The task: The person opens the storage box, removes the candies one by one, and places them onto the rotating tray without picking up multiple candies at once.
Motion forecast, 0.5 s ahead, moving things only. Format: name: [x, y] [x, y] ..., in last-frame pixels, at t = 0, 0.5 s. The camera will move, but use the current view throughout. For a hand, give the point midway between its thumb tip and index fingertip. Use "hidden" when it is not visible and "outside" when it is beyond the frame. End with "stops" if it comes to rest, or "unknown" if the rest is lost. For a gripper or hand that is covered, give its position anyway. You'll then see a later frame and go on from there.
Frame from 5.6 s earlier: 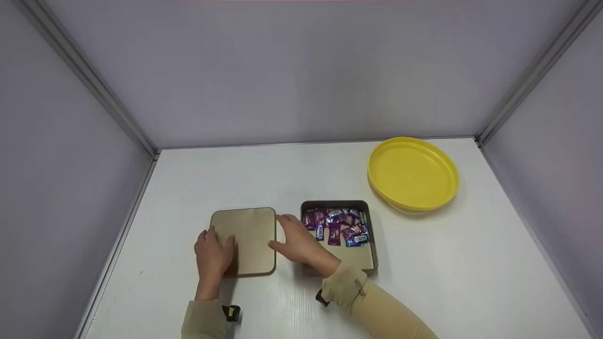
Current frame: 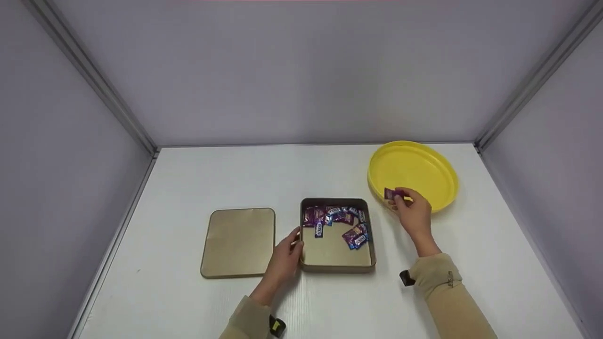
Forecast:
purple wrapped candy: [393, 194] [413, 191]
right hand: [395, 193] [416, 188]

